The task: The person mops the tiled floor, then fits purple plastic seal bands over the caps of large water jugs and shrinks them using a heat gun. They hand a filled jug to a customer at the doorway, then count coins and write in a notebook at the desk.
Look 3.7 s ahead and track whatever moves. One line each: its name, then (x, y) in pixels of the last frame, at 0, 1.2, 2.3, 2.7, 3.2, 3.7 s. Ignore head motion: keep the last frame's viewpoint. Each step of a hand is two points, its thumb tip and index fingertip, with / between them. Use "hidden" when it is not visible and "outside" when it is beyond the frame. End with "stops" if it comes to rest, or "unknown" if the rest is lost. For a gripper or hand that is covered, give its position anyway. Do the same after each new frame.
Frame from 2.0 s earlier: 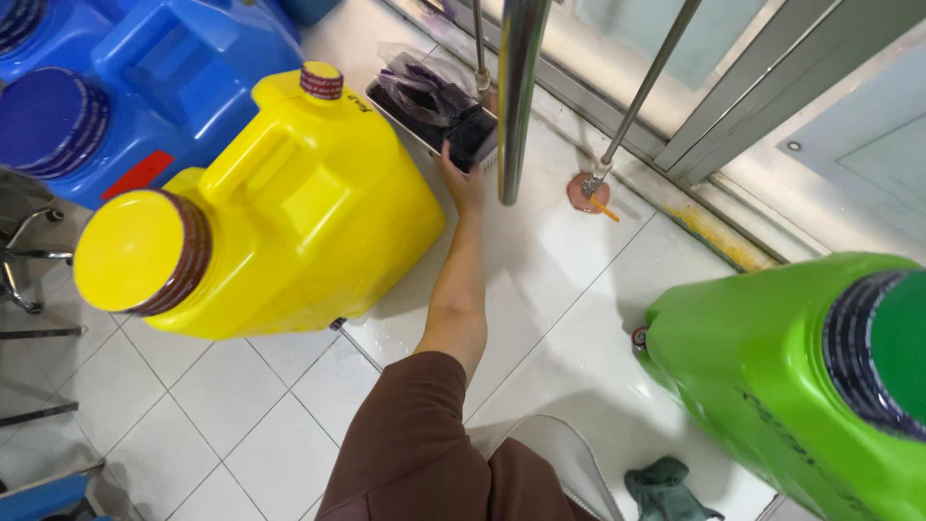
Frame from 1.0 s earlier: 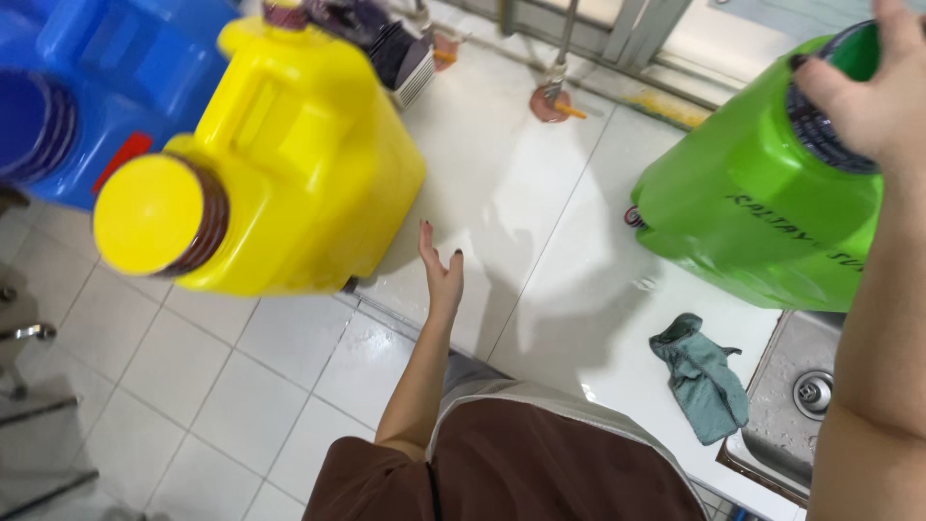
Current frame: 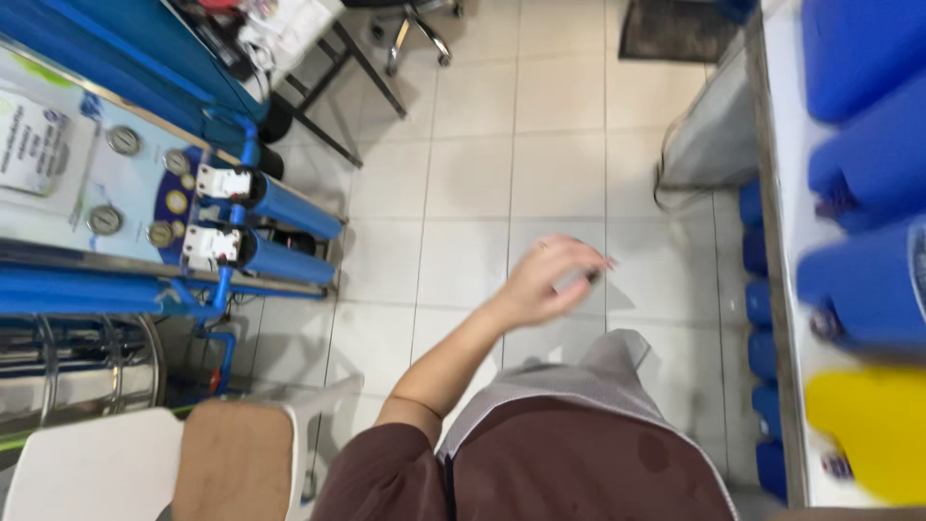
clear plastic bottle with blue label: hidden outside outside outside (529, 130) hidden
left hand: (584, 281)/(602, 267) outside outside outside outside outside
right hand: (909, 361)/(920, 348) outside outside outside (522, 150)/(526, 169) unknown

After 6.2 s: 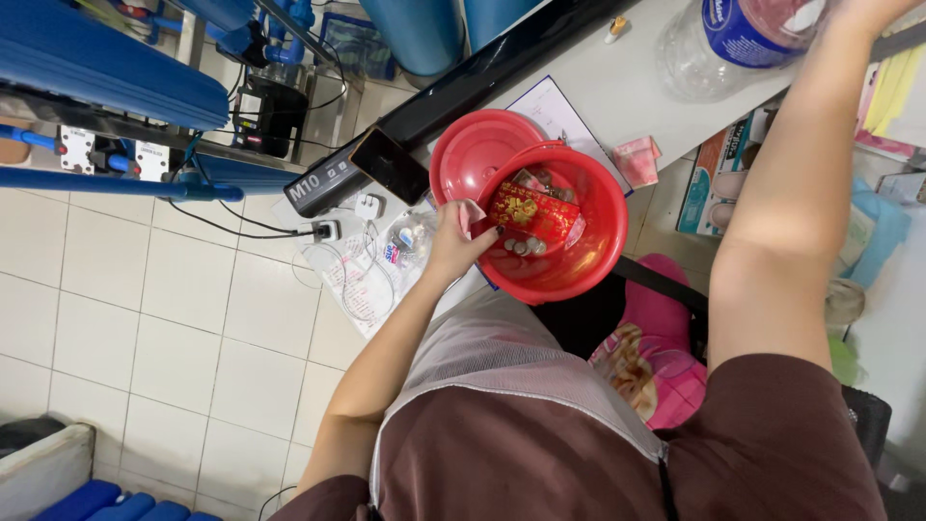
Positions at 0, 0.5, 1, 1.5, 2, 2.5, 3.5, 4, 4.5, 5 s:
red plastic bucket: (553, 223) (547, 226) (610, 136) (635, 91) (593, 131) stops
folded pink banknote: (470, 214) (461, 205) (509, 123) (536, 81) (409, 242) (444, 268) (389, 239) (390, 246) (382, 244) (381, 240)
pink banknote: (637, 161) (637, 161) (684, 162) (735, 163) (475, 271) (454, 227) (468, 251) (468, 255) hidden hidden
clear plastic bag of coins: (408, 240) (408, 240) (408, 240) (408, 240) (441, 222) (444, 225) (465, 241) (461, 244) (454, 244) (454, 239)
left hand: (493, 231)/(467, 221) (483, 223)/(471, 206) (535, 141)/(524, 121) (570, 92)/(538, 79) (431, 252)/(408, 234) (474, 265)/(462, 249) (437, 228)/(416, 224) (431, 235)/(415, 222) (429, 227)/(421, 223) (426, 223)/(418, 222)

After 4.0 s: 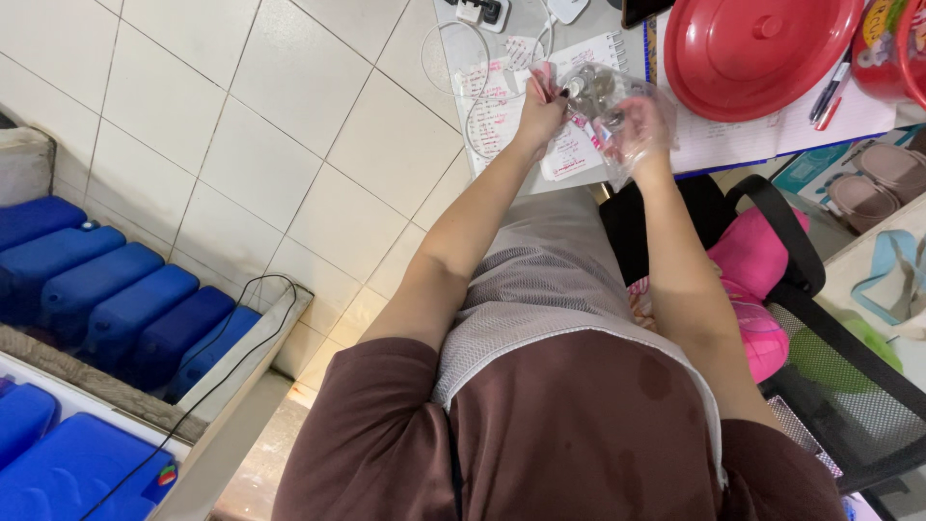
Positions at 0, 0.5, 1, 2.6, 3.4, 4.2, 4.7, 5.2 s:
folded pink banknote: (543, 81) (543, 77) (546, 71) (535, 64) (591, 155) (559, 65) (537, 68) (537, 125)
pink banknote: (615, 133) hidden hidden hidden (580, 116) (588, 125) (576, 127) (589, 90)
clear plastic bag of coins: (611, 116) (606, 113) (609, 106) (609, 92) (607, 110) (603, 125) (596, 117) (602, 107)
left hand: (575, 86)/(560, 57) (585, 74)/(574, 64) (585, 67)/(572, 62) (564, 86)/(548, 60) (602, 164)/(587, 133) (570, 71)/(563, 45) (562, 69)/(541, 48) (575, 125)/(559, 113)
right hand: (617, 108)/(611, 91) (603, 83)/(603, 53) (596, 98)/(594, 74) outside (595, 95)/(591, 70) (599, 124)/(600, 98) (581, 141)/(589, 103) (606, 93)/(629, 73)

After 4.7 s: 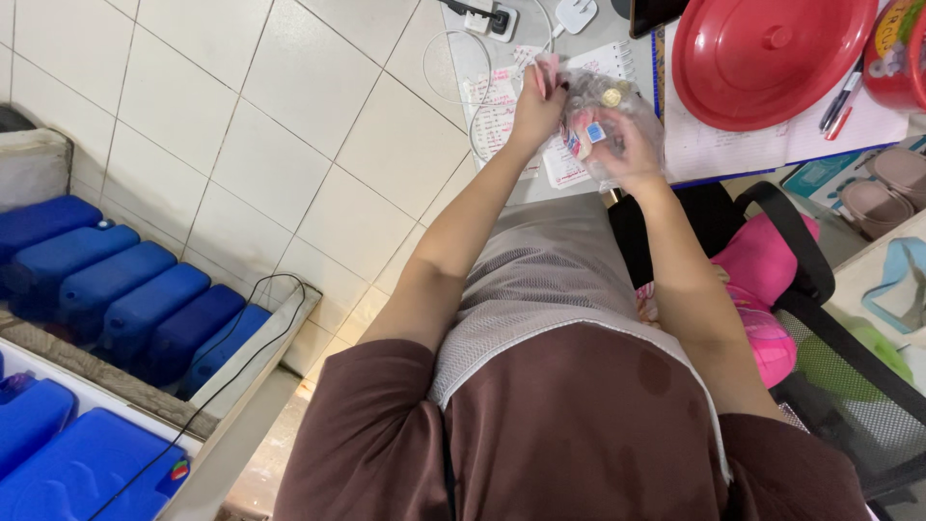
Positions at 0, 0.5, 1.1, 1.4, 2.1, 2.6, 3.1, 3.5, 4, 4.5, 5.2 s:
folded pink banknote: (546, 74) (546, 130) (536, 113) (536, 107) (552, 131) (549, 129) (536, 110) (530, 93) (608, 130) (579, 92) (537, 36)
pink banknote: (584, 133) (598, 96) (605, 88) (606, 88) (610, 95) (612, 101) (621, 91) (615, 81) (612, 81) (598, 74) (578, 65)
clear plastic bag of coins: (605, 123) (611, 113) (601, 113) (602, 111) (601, 121) (600, 120) (597, 106) (594, 99) (607, 99) (601, 86) (592, 68)
gold coin: hidden hidden hidden hidden hidden hidden hidden (618, 127) (683, 151) (579, 129) (567, 129)
gold coin: hidden hidden hidden hidden hidden hidden hidden hidden (690, 143) (585, 132) (589, 124)
left hand: (571, 75)/(550, 55) (583, 131)/(567, 119) (561, 116)/(548, 106) (558, 109)/(546, 96) (568, 141)/(555, 117) (565, 138)/(551, 116) (568, 117)/(556, 102) (550, 95)/(546, 88) (601, 138)/(600, 99) unknown
right hand: (589, 146)/(598, 108) (615, 98)/(639, 78) (597, 113)/(608, 91) (575, 135)/(572, 102) (597, 123)/(589, 102) (585, 128)/(581, 114) (605, 135)/(599, 118) (630, 123)/(629, 119) (686, 149)/(678, 153) (593, 127)/(602, 125) (637, 127)/(630, 101)

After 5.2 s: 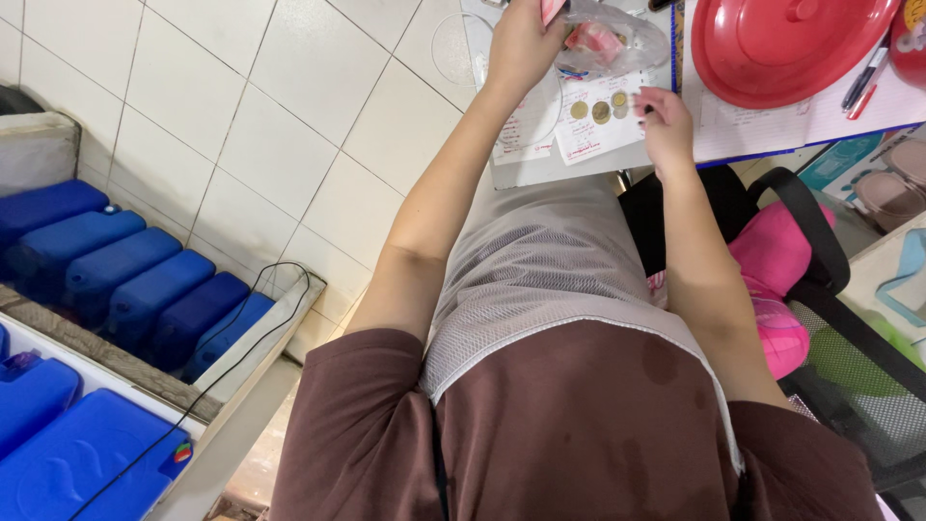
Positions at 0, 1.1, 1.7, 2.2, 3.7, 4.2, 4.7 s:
folded pink banknote: (551, 10) (553, 10) (560, 49) (557, 26) (555, 36) (541, 51) (547, 49)
clear plastic bag of coins: (608, 43) (611, 47) (614, 56) (600, 39) (602, 65) (598, 65) (590, 52)
left hand: (563, 13)/outside (558, 32)/outside (571, 71)/(557, 33) (566, 42)/(551, 10) (561, 55)/(553, 19) (556, 69)/(543, 38) (553, 67)/(544, 31)
right hand: (651, 110)/(644, 83) (624, 146)/(620, 111) (621, 103)/(623, 87) (566, 67)/(565, 57) (570, 96)/(566, 86) (614, 118)/(619, 103) (542, 47)/(547, 25)

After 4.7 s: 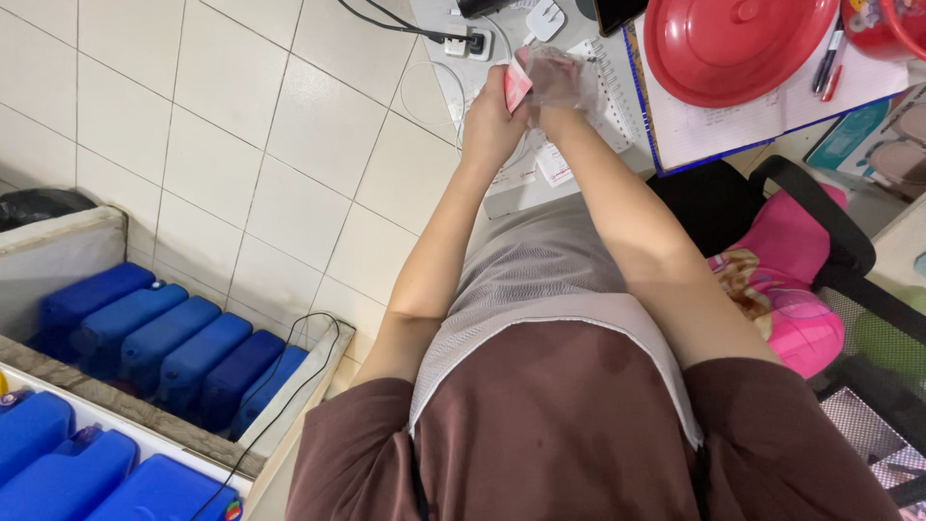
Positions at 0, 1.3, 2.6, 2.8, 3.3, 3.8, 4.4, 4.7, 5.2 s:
folded pink banknote: (517, 85) (514, 89) (510, 44) (516, 57) (553, 79) (575, 65) (574, 68) (585, 87) (557, 55)
clear plastic bag of coins: (558, 81) (560, 84) (571, 92) (574, 95) (587, 82) (610, 89) (601, 100) (603, 93) (593, 83)
left hand: (525, 101)/(511, 71) (524, 106)/(510, 71) (528, 61)/(511, 36) (533, 77)/(519, 50) (559, 104)/(543, 68) (577, 89)/(564, 49) (572, 91)/(566, 44) (574, 100)/(578, 52) (556, 73)/(550, 27)
right hand: (514, 84)/(516, 65) (512, 85)/(505, 31) (615, 108)/(616, 94) (614, 108)/(613, 96) (545, 95)/(548, 57) (579, 101)/(577, 72) (567, 117)/(558, 99) (585, 95)/(586, 65) (584, 77)/(574, 57)

